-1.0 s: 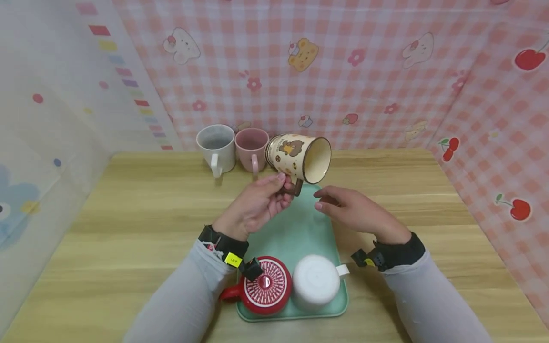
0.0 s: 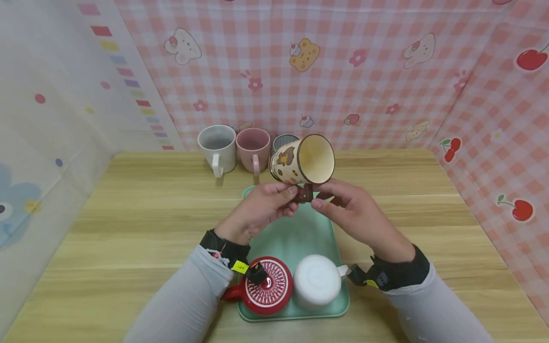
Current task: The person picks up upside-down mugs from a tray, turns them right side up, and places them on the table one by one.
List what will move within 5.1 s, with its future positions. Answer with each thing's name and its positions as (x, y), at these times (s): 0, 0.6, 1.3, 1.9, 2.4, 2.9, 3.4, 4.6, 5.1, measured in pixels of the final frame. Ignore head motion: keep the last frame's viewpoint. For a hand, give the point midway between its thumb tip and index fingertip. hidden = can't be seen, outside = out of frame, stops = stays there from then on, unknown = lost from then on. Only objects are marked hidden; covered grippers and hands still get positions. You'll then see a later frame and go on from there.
cream mug with bear print: (302, 160) (305, 162) (307, 163) (331, 143) (327, 143) (320, 151) stops
left hand: (297, 193) (303, 199) (305, 200) (273, 187) (252, 195) stops
right hand: (305, 196) (308, 196) (308, 198) (327, 174) (322, 163) (316, 167) (316, 163) (321, 207) (331, 258)

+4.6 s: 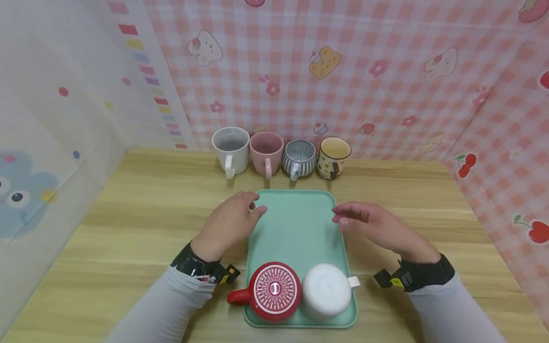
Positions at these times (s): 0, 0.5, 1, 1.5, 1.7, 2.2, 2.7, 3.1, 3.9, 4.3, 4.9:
white mug with steel interior: (325, 292) (325, 292) (325, 291) (325, 290) (326, 289) (322, 276) (322, 243) (324, 219) (328, 198) (328, 190) (318, 158)
right hand: (332, 214) (341, 267) (347, 285) (348, 286) (347, 286) (342, 270) (344, 242) (346, 223) (348, 209) (346, 204) (332, 178)

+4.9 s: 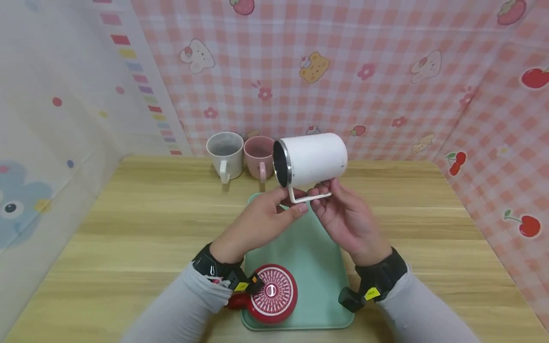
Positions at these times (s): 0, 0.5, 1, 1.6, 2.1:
white mug with steel interior: (311, 159) (304, 158) (299, 165) (300, 166) (319, 144)
left hand: (304, 202) (298, 196) (295, 193) (292, 190) (309, 165)
right hand: (324, 178) (312, 185) (294, 196) (294, 206) (299, 226)

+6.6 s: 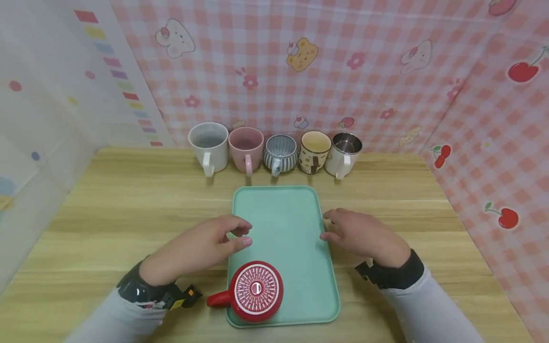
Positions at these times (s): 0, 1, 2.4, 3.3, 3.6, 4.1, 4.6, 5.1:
red mug: (256, 292) (262, 291) (275, 265) (302, 190) (306, 185) (300, 182) (299, 176) (299, 172)
left hand: (251, 233) (230, 292) (251, 254) (273, 192) (277, 189) (274, 190) (281, 193) (295, 200)
right hand: (320, 224) (320, 224) (319, 227) (317, 230) (316, 230) (289, 224) (293, 210) (307, 198)

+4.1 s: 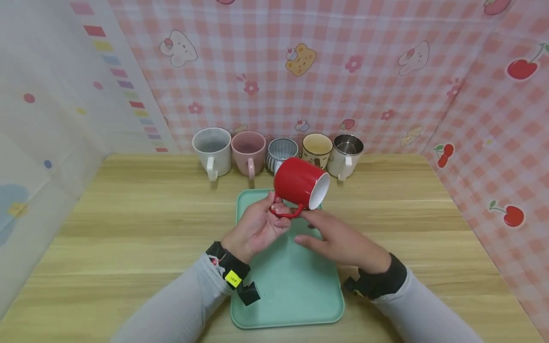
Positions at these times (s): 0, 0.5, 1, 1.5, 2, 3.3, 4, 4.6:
red mug: (301, 184) (300, 177) (300, 174) (299, 184) (299, 183) (394, 140) (377, 154) (374, 159)
left hand: (276, 191) (282, 194) (296, 201) (304, 211) (305, 214) (275, 214) (273, 215) (270, 211)
right hand: (291, 224) (295, 211) (308, 199) (305, 205) (307, 205) (385, 156) (375, 166) (373, 170)

